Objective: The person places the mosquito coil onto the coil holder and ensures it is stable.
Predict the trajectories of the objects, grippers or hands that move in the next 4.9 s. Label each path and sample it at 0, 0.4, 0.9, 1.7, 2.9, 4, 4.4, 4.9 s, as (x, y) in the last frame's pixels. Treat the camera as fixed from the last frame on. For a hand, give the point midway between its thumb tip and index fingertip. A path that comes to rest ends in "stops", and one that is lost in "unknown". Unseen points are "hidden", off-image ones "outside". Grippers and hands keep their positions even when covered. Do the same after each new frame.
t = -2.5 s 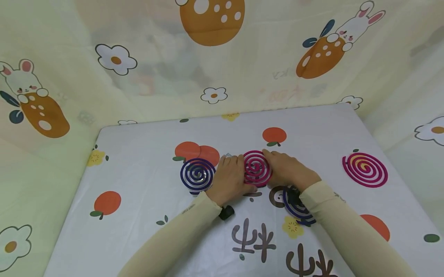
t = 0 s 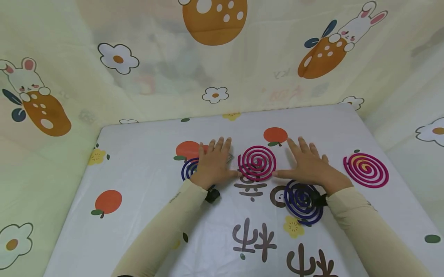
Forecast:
pink mosquito coil: (366, 170) (366, 170) (367, 170) (366, 171) (359, 179) (310, 183) (283, 188) (256, 195)
small metal coil holder: (230, 158) (230, 158) (228, 159) (235, 170) (244, 195) (243, 206) (242, 206) hidden
left hand: (243, 156) (232, 162) (233, 162) (238, 172) (244, 194) (244, 205) (242, 206) (242, 214)
right hand: (287, 155) (336, 149) (377, 162) (382, 172) (372, 168) (324, 173) (295, 176) (270, 182)

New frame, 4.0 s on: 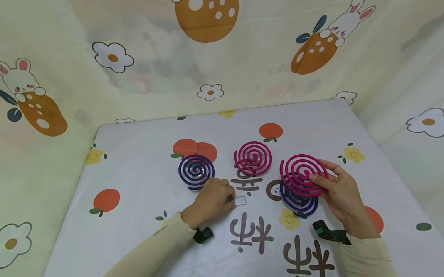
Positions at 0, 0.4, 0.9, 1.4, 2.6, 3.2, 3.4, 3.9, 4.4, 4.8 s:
pink mosquito coil: (304, 175) (277, 181) (251, 189) (242, 195) (240, 199) stops
left hand: (241, 200) (239, 201) (239, 209) (241, 211) (245, 217) unknown
right hand: (318, 167) (289, 170) (265, 176) (256, 184) (252, 187) stops

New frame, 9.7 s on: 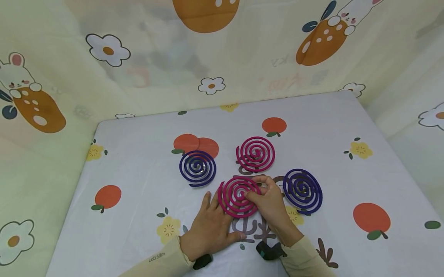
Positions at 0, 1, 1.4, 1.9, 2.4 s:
left hand: (250, 212) (235, 205) (234, 198) stops

